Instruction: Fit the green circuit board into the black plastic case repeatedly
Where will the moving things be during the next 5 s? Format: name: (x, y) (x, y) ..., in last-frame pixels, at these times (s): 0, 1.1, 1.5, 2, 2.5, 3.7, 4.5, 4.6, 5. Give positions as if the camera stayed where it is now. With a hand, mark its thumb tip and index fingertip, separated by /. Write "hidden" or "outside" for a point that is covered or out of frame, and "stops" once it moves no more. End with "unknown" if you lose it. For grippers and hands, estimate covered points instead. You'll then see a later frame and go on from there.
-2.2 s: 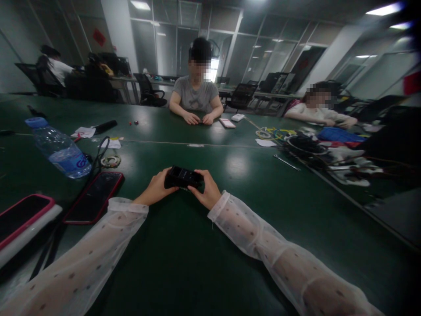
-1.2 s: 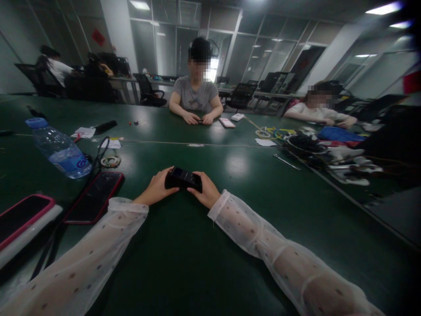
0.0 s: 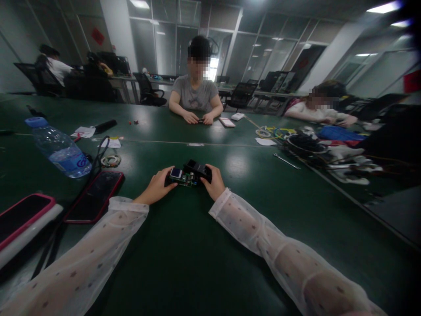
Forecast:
black plastic case: (199, 170) (199, 172) (199, 173) (204, 165) (186, 171) (185, 177) (184, 177) (185, 176) (201, 163)
right hand: (203, 178)/(205, 165) (203, 179)/(203, 167) (202, 179)/(203, 167) (205, 173)/(212, 162) (191, 180)/(196, 166) (188, 185)/(193, 172) (188, 186)/(192, 173) (189, 185)/(193, 172) (203, 172)/(211, 161)

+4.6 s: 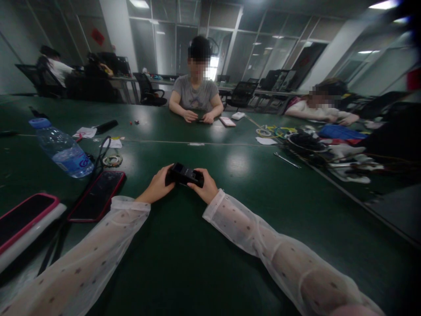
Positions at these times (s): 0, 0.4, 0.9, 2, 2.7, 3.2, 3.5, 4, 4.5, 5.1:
black plastic case: (185, 175) (202, 163) (196, 170) (197, 172) (197, 172) (198, 171) (197, 171) (194, 171) (194, 172) (195, 164)
right hand: (190, 184)/(194, 171) (203, 171)/(212, 160) (200, 177)/(201, 165) (201, 180)/(204, 168) (202, 179)/(205, 168) (202, 179)/(204, 167) (201, 179)/(202, 167) (199, 180)/(199, 166) (199, 180)/(199, 166) (200, 176)/(206, 161)

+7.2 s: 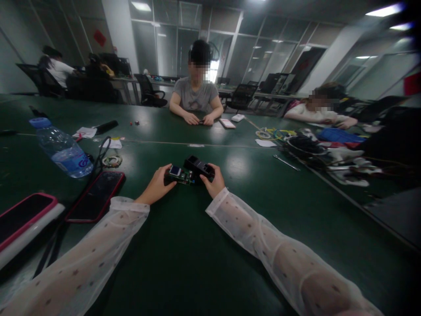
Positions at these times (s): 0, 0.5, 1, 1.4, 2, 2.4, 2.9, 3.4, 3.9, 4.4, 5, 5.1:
black plastic case: (199, 168) (196, 171) (196, 172) (198, 173) (199, 174) (198, 173) (196, 173) (197, 172) (195, 173) (195, 169) (188, 175) (187, 175)
right hand: (202, 175)/(208, 164) (198, 179)/(201, 168) (200, 180)/(203, 168) (203, 179)/(206, 169) (204, 179)/(206, 169) (203, 180)/(205, 169) (202, 181)/(203, 168) (200, 180)/(203, 168) (198, 181)/(201, 169) (196, 179)/(204, 168) (190, 184)/(194, 171) (190, 184)/(194, 170)

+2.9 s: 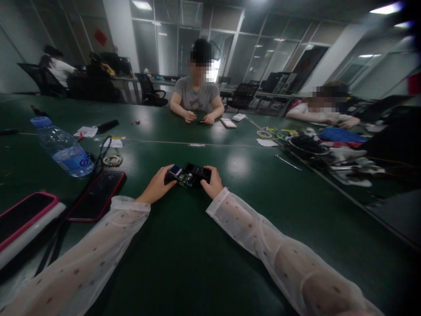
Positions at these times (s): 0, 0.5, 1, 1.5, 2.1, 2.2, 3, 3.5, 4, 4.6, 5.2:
black plastic case: (197, 172) (198, 172) (196, 172) (196, 168) (189, 174) (188, 174) (184, 177) (184, 176) (184, 176) (203, 164) (204, 165)
right hand: (203, 180)/(204, 168) (200, 180)/(204, 167) (199, 180)/(202, 169) (197, 178)/(205, 167) (191, 183)/(195, 170) (191, 183)/(195, 170) (190, 186)/(193, 170) (190, 186)/(192, 171) (192, 185)/(194, 170) (205, 172)/(214, 163) (205, 173)/(213, 164)

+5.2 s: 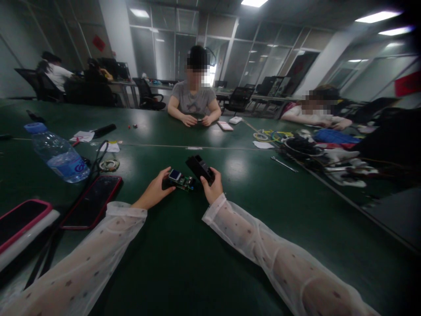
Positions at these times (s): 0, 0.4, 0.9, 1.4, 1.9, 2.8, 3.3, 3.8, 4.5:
black plastic case: (201, 169) (200, 169) (198, 169) (191, 169) (190, 171) (185, 174) (181, 180) (180, 181) (182, 177)
right hand: (202, 177)/(210, 168) (202, 176)/(210, 168) (200, 177)/(207, 167) (195, 180)/(202, 167) (194, 181)/(201, 167) (191, 184)/(196, 169) (188, 189)/(189, 173) (186, 191)/(190, 174) (188, 188)/(192, 173)

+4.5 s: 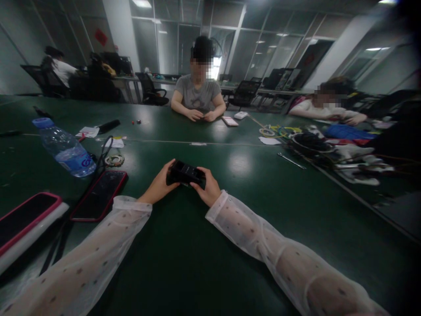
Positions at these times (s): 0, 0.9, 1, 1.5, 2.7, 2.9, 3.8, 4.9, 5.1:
black plastic case: (187, 173) (203, 168) (203, 169) (199, 171) stops
right hand: (192, 183)/(197, 169) (206, 176)/(213, 164) (206, 176)/(212, 164) (204, 179)/(207, 166) (204, 178)/(207, 167) stops

